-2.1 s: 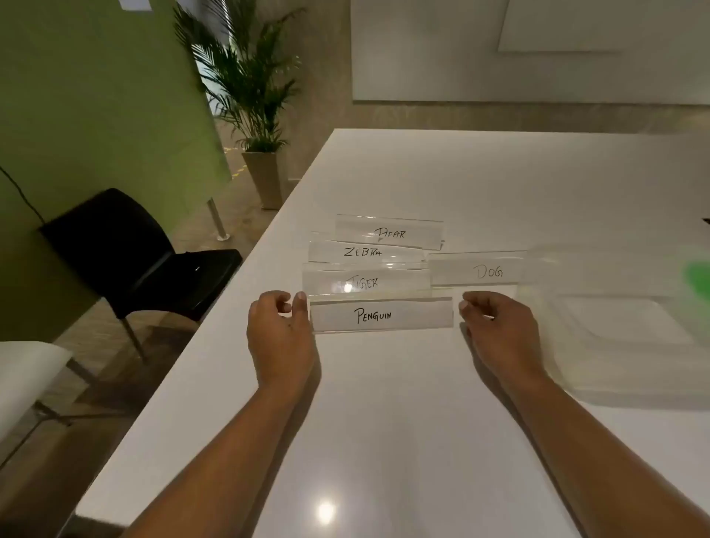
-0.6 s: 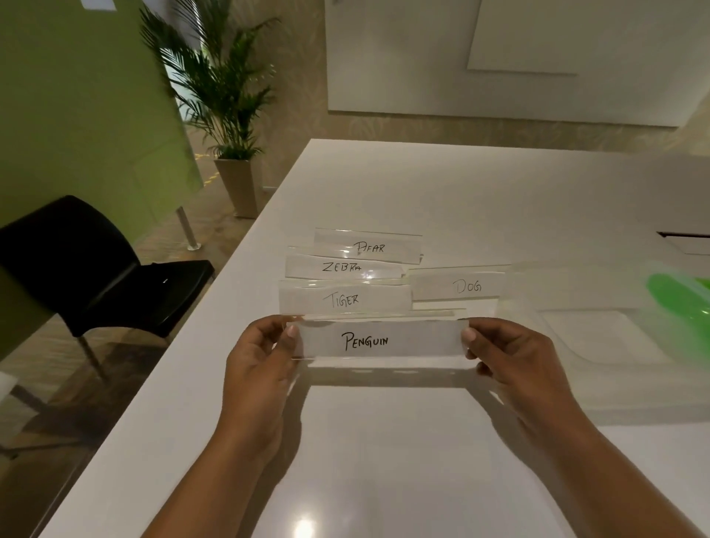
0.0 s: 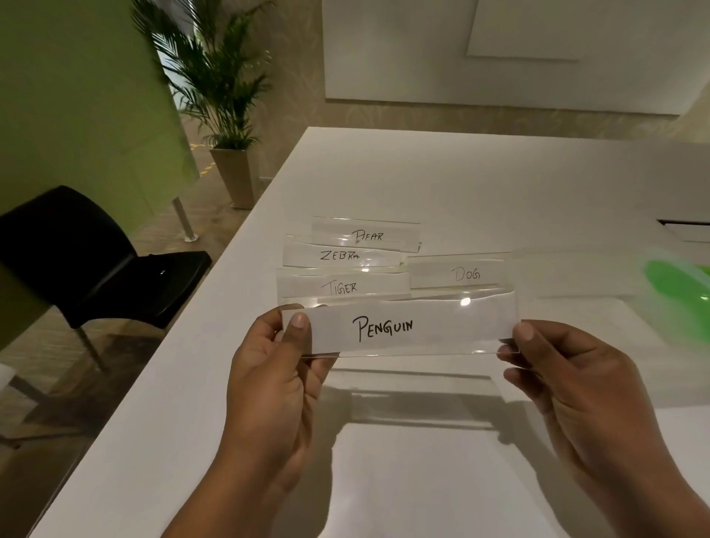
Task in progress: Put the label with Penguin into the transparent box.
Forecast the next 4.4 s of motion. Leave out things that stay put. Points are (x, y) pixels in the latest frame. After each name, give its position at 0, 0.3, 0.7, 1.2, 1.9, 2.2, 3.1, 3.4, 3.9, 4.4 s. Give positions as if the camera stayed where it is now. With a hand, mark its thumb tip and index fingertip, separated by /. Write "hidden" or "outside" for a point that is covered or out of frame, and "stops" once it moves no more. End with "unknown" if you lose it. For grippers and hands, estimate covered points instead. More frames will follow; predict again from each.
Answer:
Penguin label in clear holder: (397, 324) (424, 319) (434, 318) (439, 312) (613, 328) (654, 316) (669, 276) (640, 289) (592, 310) (572, 314)
left hand: (301, 313)/(311, 299) (319, 318)/(335, 294) (328, 328)/(326, 308) (330, 323)/(336, 312) (497, 331)/(496, 317) (547, 315)/(520, 293) (620, 350)/(587, 336) (596, 358)/(560, 347) (471, 336)/(463, 327) (482, 360)/(474, 339)
right hand: (531, 325)/(506, 323) (558, 327)/(532, 323) (570, 324)/(549, 315) (584, 321)/(560, 304) (637, 391)/(617, 279) (701, 370)/(669, 274) outside (686, 331)/(678, 273) (630, 337)/(618, 287) (605, 340)/(593, 294)

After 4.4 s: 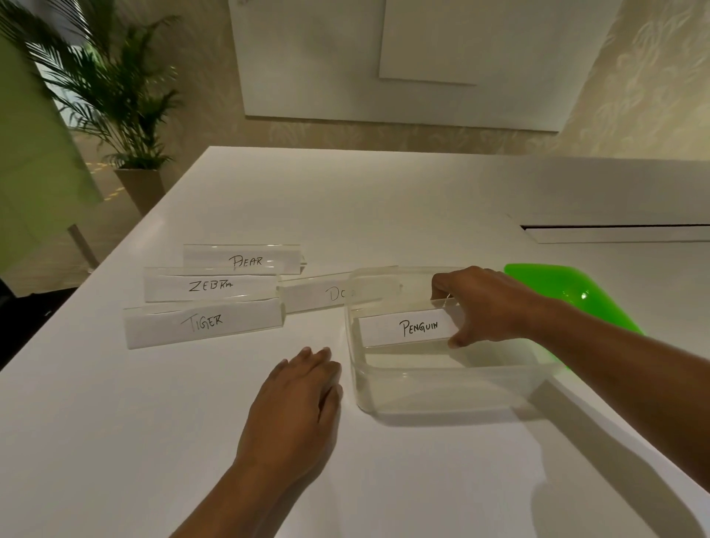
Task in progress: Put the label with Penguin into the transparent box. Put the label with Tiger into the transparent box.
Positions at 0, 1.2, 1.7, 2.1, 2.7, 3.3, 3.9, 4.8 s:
Penguin label in clear holder: (423, 325) (423, 336) (430, 339) stops
Tiger label in clear holder: (205, 322) (205, 322) (205, 322) (205, 322) (205, 322) (205, 322) (202, 319) (192, 335)
left hand: (332, 385)/(338, 361) (337, 386)/(336, 362) (338, 376)/(335, 350) (283, 385)/(269, 344) (144, 401)/(111, 348) (114, 359)/(101, 332) (105, 331)/(105, 322) (98, 349)/(100, 340)
right hand: (451, 347)/(440, 304) (454, 349)/(437, 318) (438, 311)/(436, 281) (327, 391)/(330, 347) (245, 444)/(283, 369) (250, 408)/(265, 366) (281, 314)/(283, 304) (271, 323)/(267, 325)

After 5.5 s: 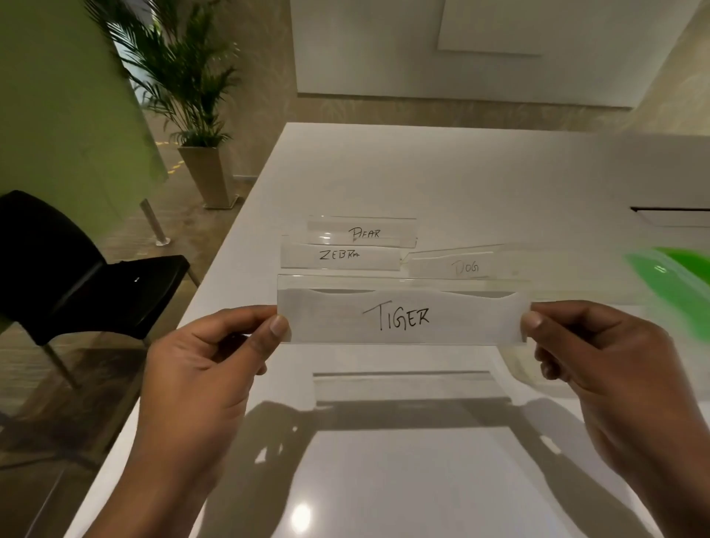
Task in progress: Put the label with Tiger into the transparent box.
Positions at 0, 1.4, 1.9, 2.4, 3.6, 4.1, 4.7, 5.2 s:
Tiger label in clear holder: (402, 314) (639, 281) outside (677, 280) (585, 325) (587, 338) (593, 349) (593, 349)
left hand: (279, 324)/(281, 306) (546, 303)/(530, 282) (649, 266)/(624, 259) (635, 268)/(612, 260) (550, 325)/(541, 297) (528, 322)/(548, 308) (587, 299)/(574, 276) (446, 313)/(422, 289)
right hand: (524, 317)/(519, 310) outside outside (682, 316)/(630, 254) (611, 345)/(585, 313) (619, 331)/(588, 336) (619, 296)/(604, 275) (591, 311)/(583, 296)

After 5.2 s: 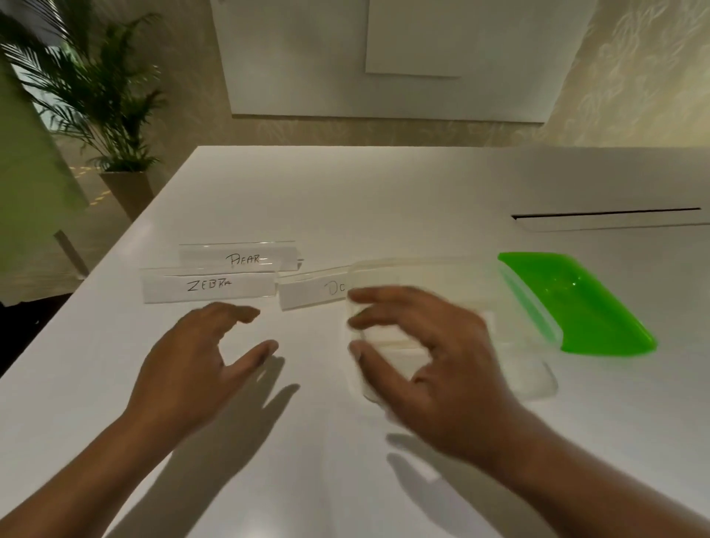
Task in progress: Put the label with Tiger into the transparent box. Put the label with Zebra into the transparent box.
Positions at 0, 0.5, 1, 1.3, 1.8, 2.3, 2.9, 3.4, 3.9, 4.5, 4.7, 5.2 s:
Zebra label in clear holder: (210, 285) (210, 285) (210, 285) (210, 285) (210, 285) (210, 285) (209, 283) (207, 282) (202, 288) (159, 325) (152, 335) (233, 333)
left hand: (274, 342)/(259, 317) (203, 388)/(189, 345) (200, 382)/(195, 357) (199, 379)/(194, 340) (139, 309)/(151, 299) (114, 268)/(112, 266) (123, 272)/(124, 270) (137, 272)/(130, 268) (122, 285)/(116, 274) outside/(8, 316) outside (52, 357)/(63, 323)
right hand: (359, 335)/(356, 320) (263, 413)/(254, 366) (255, 423)/(267, 365) (254, 427)/(269, 370) (224, 354)/(242, 305) (196, 282)/(250, 253) (202, 278)/(265, 252) (201, 271)/(237, 275) (210, 270)/(257, 268) (254, 318)/(248, 320) (252, 337)/(249, 331) (337, 369)/(350, 326)

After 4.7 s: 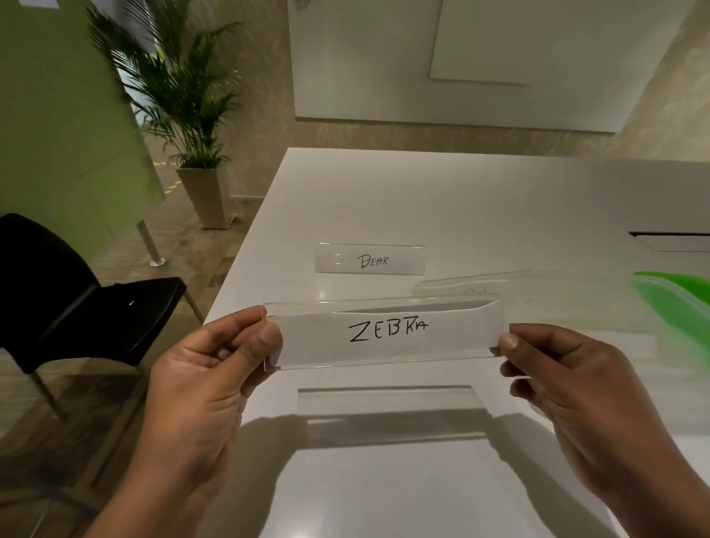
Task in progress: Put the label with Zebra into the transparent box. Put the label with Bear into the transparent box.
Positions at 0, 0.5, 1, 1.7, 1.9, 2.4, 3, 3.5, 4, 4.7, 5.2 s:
Zebra label in clear holder: (385, 332) (517, 338) (656, 314) (656, 296) (628, 306) (591, 332) (585, 337) (590, 338) stops
left hand: (273, 339)/(268, 310) (396, 348)/(379, 317) (558, 307)/(540, 283) (596, 290)/(565, 256) (586, 300)/(570, 265) (548, 325)/(548, 298) (553, 313)/(543, 297) (459, 331)/(465, 294) (364, 375)/(353, 335) (353, 358)/(340, 323) (314, 267)/(306, 261)
right hand: (503, 343)/(489, 336) outside/(630, 342) outside (683, 329)/(644, 289) (660, 334)/(618, 294) (629, 355)/(604, 327) (609, 330)/(588, 303) (593, 317)/(571, 274) (444, 400)/(440, 350) (423, 398)/(430, 349) (421, 399)/(425, 346)

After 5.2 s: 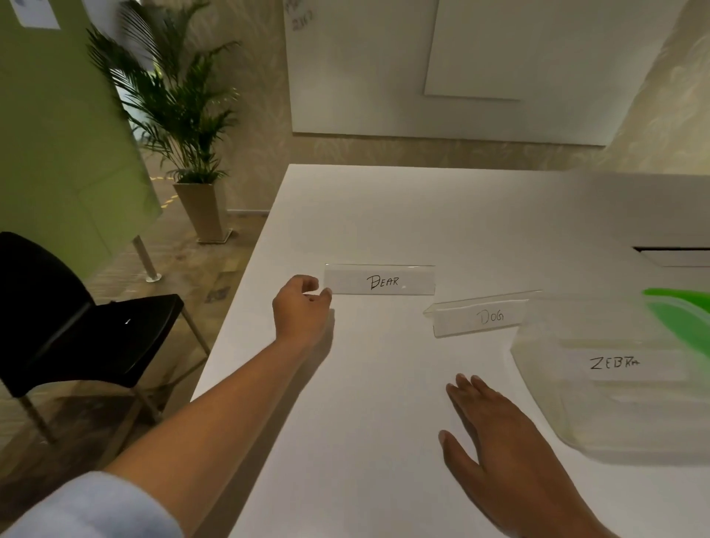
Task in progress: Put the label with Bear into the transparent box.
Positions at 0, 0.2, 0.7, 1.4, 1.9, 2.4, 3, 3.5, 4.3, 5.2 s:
Bear label in clear holder: (379, 280) (379, 280) (380, 279) (383, 281) (367, 287) (427, 391) (554, 474) (657, 475) outside (641, 369)
left hand: (326, 290)/(317, 283) (326, 283)/(312, 278) (332, 275)/(324, 274) (335, 276)/(335, 277) (302, 289)/(302, 287) (326, 403)/(320, 390) (505, 515)/(439, 467) (602, 512)/(498, 452) (700, 333)/(638, 313) (632, 397)/(602, 346)
right hand: (448, 435)/(446, 374) (439, 431)/(442, 386) (439, 433)/(444, 393) (438, 432)/(444, 393) (436, 424)/(440, 375) (575, 402)/(553, 369) outside/(691, 482) outside outside outside/(664, 357)

